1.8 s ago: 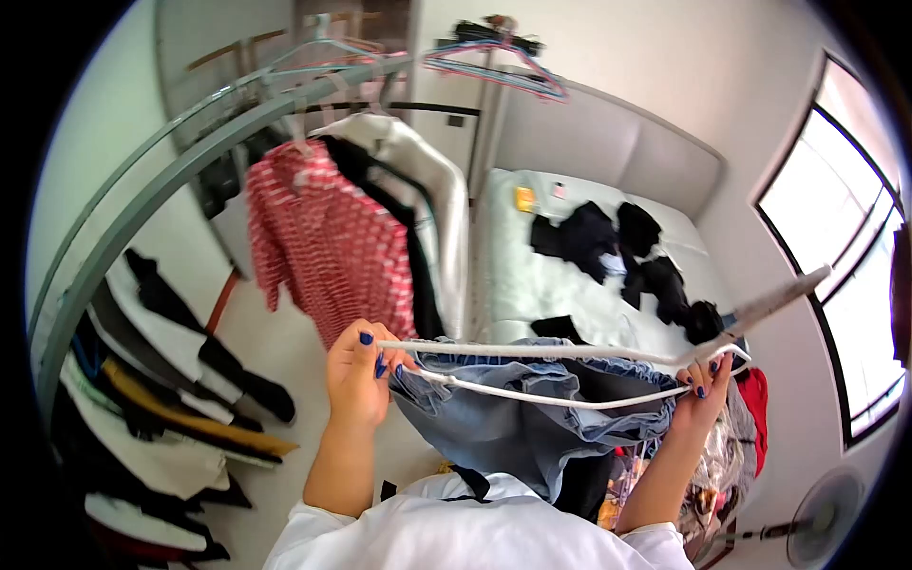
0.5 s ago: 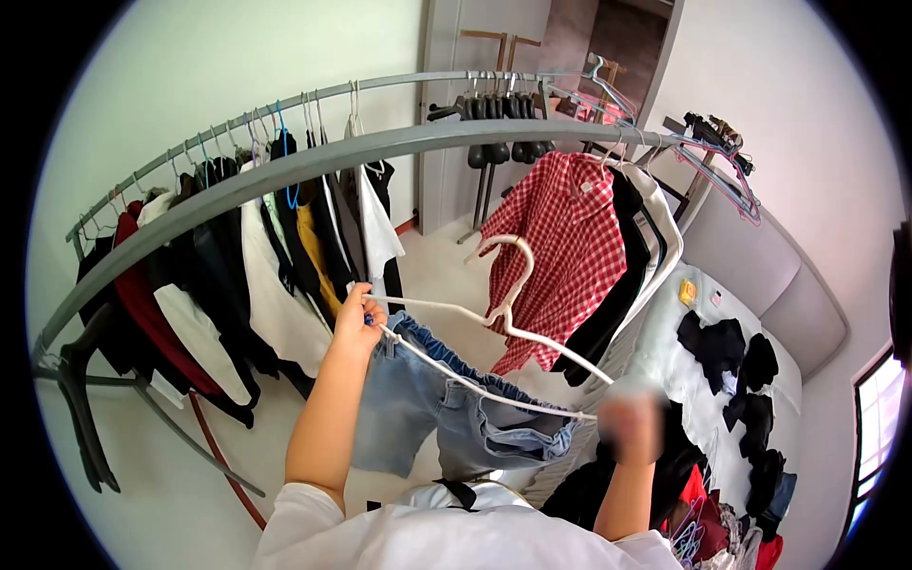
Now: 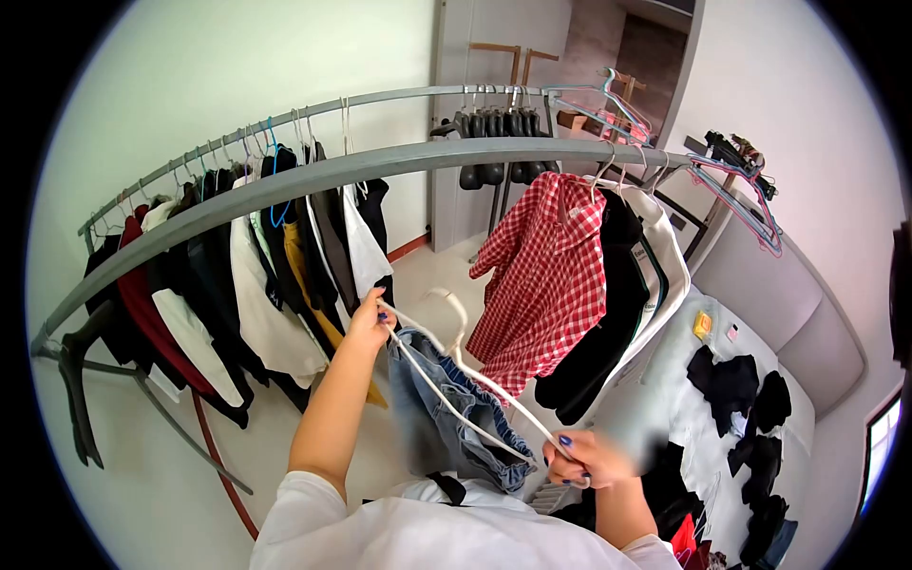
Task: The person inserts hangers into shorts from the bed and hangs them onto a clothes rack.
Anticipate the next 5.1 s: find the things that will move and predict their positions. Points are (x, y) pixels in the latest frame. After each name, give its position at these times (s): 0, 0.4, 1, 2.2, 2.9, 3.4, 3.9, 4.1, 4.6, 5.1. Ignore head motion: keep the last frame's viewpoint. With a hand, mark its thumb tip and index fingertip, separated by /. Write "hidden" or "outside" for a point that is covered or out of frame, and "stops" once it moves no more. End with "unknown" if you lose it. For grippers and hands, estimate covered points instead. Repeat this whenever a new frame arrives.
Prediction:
blue denim shorts: (449, 413) (457, 366) (437, 280) (390, 235) (394, 240) (388, 237) (387, 257) stops
white plastic hanger: (463, 373) (467, 270) (403, 165) (359, 138) (364, 146) (359, 143) (368, 148) stops
red checked shirt: (542, 278) (542, 278) (542, 278) (542, 278) (542, 278) (542, 278) (542, 278) (542, 278) (549, 260) (554, 278)
left hand: (382, 287)/(374, 302) (391, 264)/(398, 267) (399, 246)/(409, 249) (373, 223)/(365, 213) (343, 218)/(331, 201) (345, 218)/(333, 197) (372, 249)/(360, 225) (388, 281)/(375, 255) (455, 306)/(443, 282) (560, 323)/(554, 293)
right hand: (560, 450)/(549, 463) (526, 343)/(525, 364) (443, 220)/(437, 234) (382, 160)/(379, 168) (404, 190)/(402, 189) (382, 195)/(380, 195) (409, 232)/(410, 226) (458, 265)/(464, 258) (564, 254)/(570, 238) (623, 294)/(626, 279)

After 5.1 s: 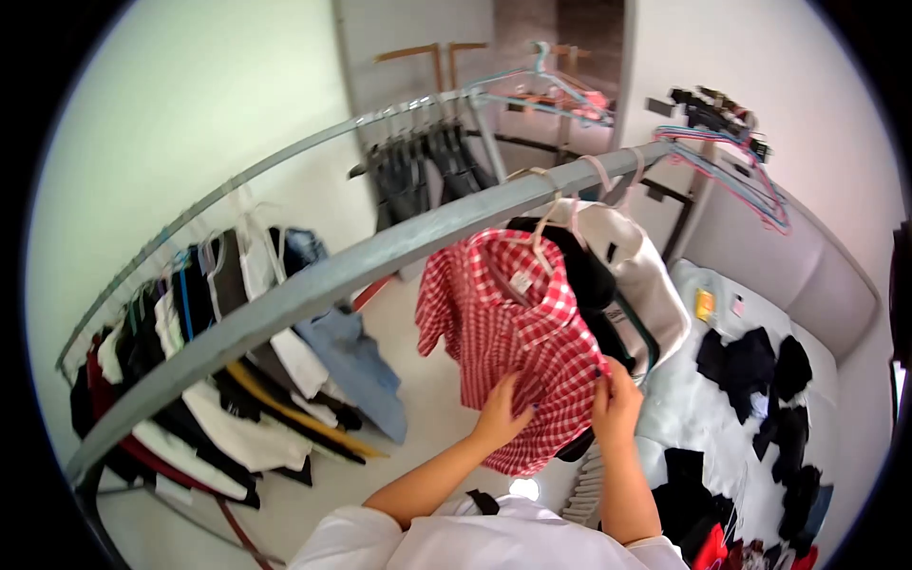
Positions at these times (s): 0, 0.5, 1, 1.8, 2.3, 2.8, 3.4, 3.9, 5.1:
blue denim shorts: (342, 342) (342, 342) (342, 342) (350, 362) (345, 361) (326, 323) (304, 316) (305, 322) (373, 375)
white plastic hanger: (264, 228) (264, 228) (264, 228) (269, 232) (261, 239) (265, 241) (278, 246) (287, 251) (287, 251)
red checked shirt: (516, 342) (516, 345) (516, 341) (512, 347) (508, 346) (506, 349) (473, 350) (459, 333) (529, 371)
left hand: (529, 408)/(516, 374) (513, 413)/(496, 387) (403, 389)/(388, 375) (296, 271)/(294, 271) (280, 285)/(283, 284) (286, 298)/(286, 292) (286, 315)/(277, 295) (301, 308)/(291, 293) (534, 481)/(536, 471)
right hand: (603, 379)/(604, 360) (591, 396)/(592, 386) (554, 434)/(560, 423) (477, 426)/(463, 431) (485, 434)/(476, 439) (460, 426)/(451, 431) (393, 392)/(385, 397) (399, 383)/(390, 388) (577, 501)/(576, 498)

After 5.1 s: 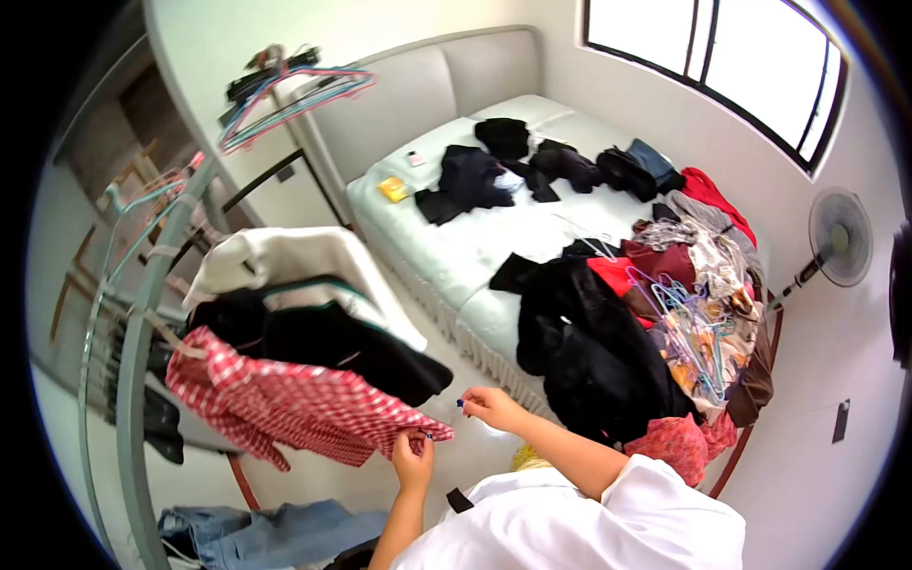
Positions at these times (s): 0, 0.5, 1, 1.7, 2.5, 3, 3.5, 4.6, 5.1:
red checked shirt: (299, 406) (330, 394) stops
navy shorts with yellow drawstring: (470, 175) (470, 175) (470, 175) (470, 175) (470, 175) (471, 188) (527, 190) (570, 253) (619, 284)
left hand: (427, 438)/(417, 432) (529, 334)/(523, 325) (504, 309)/(498, 305) (475, 288)/(468, 287) (467, 287)/(459, 281) (467, 284)/(457, 279) (502, 230)/(503, 240) (610, 301)/(620, 294) (566, 317)/(567, 327)
right hand: (463, 406)/(462, 405) (612, 332)/(615, 330) (612, 316)/(618, 309) (547, 247)/(548, 236) (473, 203)/(464, 196) (483, 255)/(486, 255) (562, 283)/(559, 289) (611, 294)/(606, 292) (690, 281)/(675, 267)

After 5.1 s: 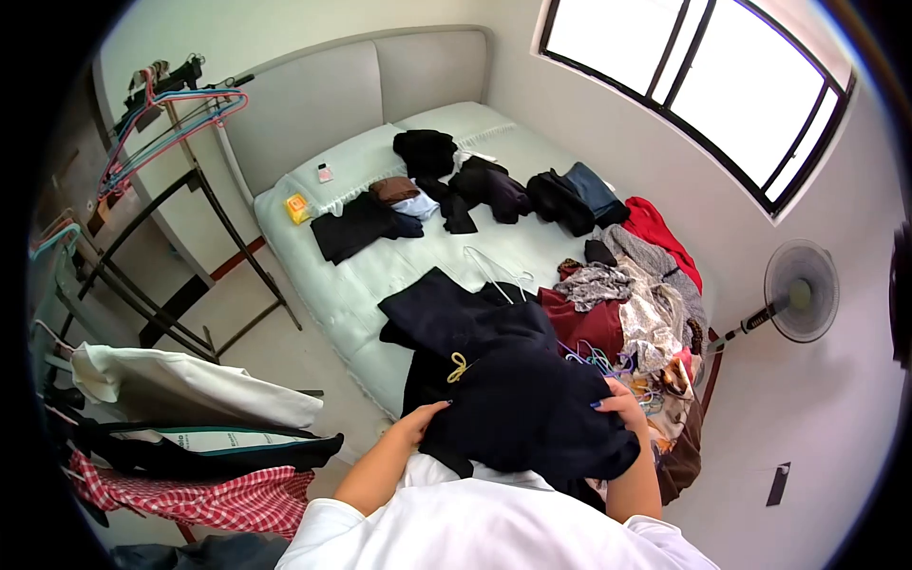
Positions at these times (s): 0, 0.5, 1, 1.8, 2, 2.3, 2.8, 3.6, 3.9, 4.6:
navy shorts with yellow drawstring: (513, 378) (466, 368) (483, 361) (480, 364) (478, 362) (491, 366) (495, 373) (483, 376) (484, 374) (506, 350)
purple plastic hanger: (573, 385) (573, 385) (573, 385) (573, 385) (573, 385) (573, 385) (573, 385) (571, 384) (590, 366) (595, 252)
left hand: (447, 406)/(452, 411) (426, 371)/(412, 344) (495, 427)/(493, 397) (450, 393)/(427, 362) (437, 383)/(413, 353) (422, 363)/(426, 347) (424, 355)/(430, 355) (421, 351)/(428, 345) (418, 349)/(423, 340) (522, 352)/(532, 326)
right hand: (597, 411)/(580, 389) (538, 446)/(546, 430) (497, 414)/(505, 390) (503, 438)/(487, 415) (517, 439)/(498, 415) (562, 438)/(538, 418) (548, 435)/(541, 429) (612, 432)/(615, 430) (626, 421)/(628, 424) (602, 356)/(598, 366)

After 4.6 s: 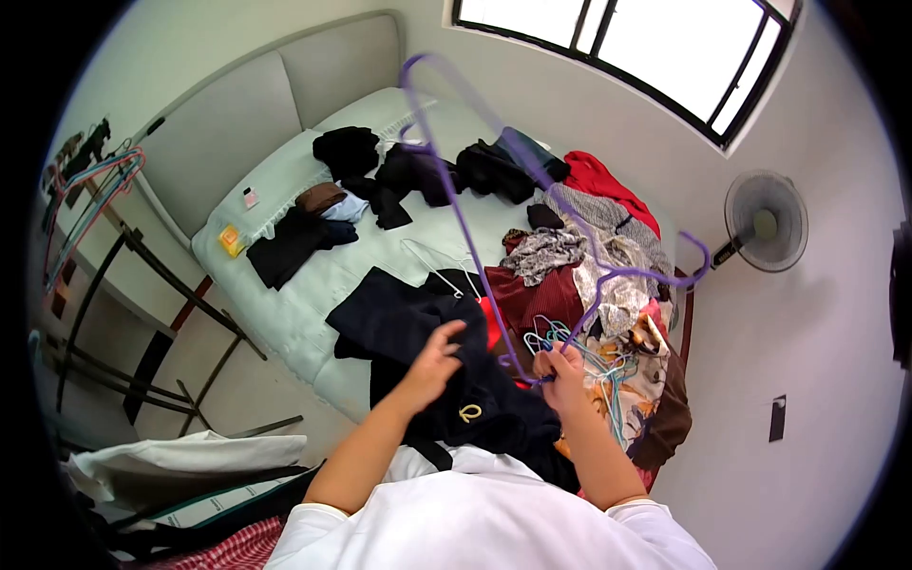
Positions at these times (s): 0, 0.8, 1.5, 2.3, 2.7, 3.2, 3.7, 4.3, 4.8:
navy shorts with yellow drawstring: (449, 356) (415, 351) (443, 348) (503, 376) (517, 396) (524, 401) (503, 396) (499, 386) (497, 381)
purple plastic hanger: (527, 228) (447, 290) (605, 186) (802, 246) (733, 362) (659, 386) (610, 378) (620, 366) (633, 368)
left hand: (461, 362)/(466, 331) (479, 381)/(470, 357) (457, 402)/(435, 370) (408, 396)/(418, 363) (458, 381)/(467, 372) (481, 382)/(486, 386) unknown
right hand: (550, 350)/(548, 360) (488, 383)/(494, 368) (572, 276)/(586, 275) (771, 334)/(769, 357) (657, 395)/(664, 396) (628, 422)/(633, 427) (627, 420)/(627, 421) (671, 426)/(668, 440) (673, 424)/(676, 439)

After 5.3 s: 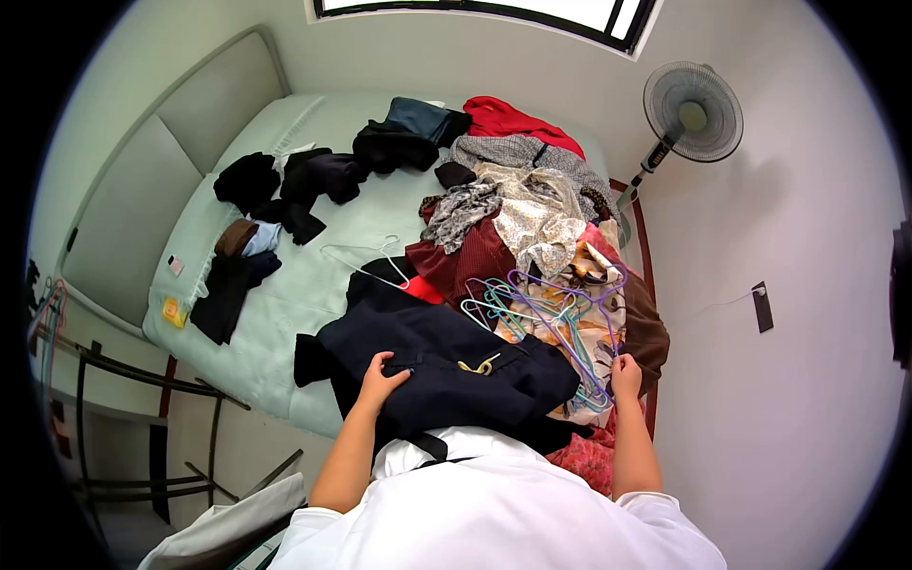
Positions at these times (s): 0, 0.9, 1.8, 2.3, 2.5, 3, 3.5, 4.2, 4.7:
navy shorts with yellow drawstring: (449, 363) (413, 365) (419, 368) (414, 374) stops
purple plastic hanger: (570, 313) (577, 370) stops
pale blue plastic hanger: (539, 325) (557, 332) (556, 313) (592, 296) (612, 286) (605, 288) (588, 276) (618, 342) (616, 341)
left hand: (408, 372)/(392, 353) (300, 388)/(290, 366) (314, 396)/(304, 376) (345, 373)/(323, 372) (348, 374)/(326, 374) (356, 372)/(335, 372) (360, 373)/(339, 373) stops
right hand: (616, 357)/(617, 363) (517, 362)/(521, 354) (540, 331)/(544, 335) (608, 279)/(604, 297) (620, 280)/(615, 295) (613, 273)/(613, 291) (603, 279)/(608, 291) (599, 319)/(605, 321) (600, 313)/(607, 319)

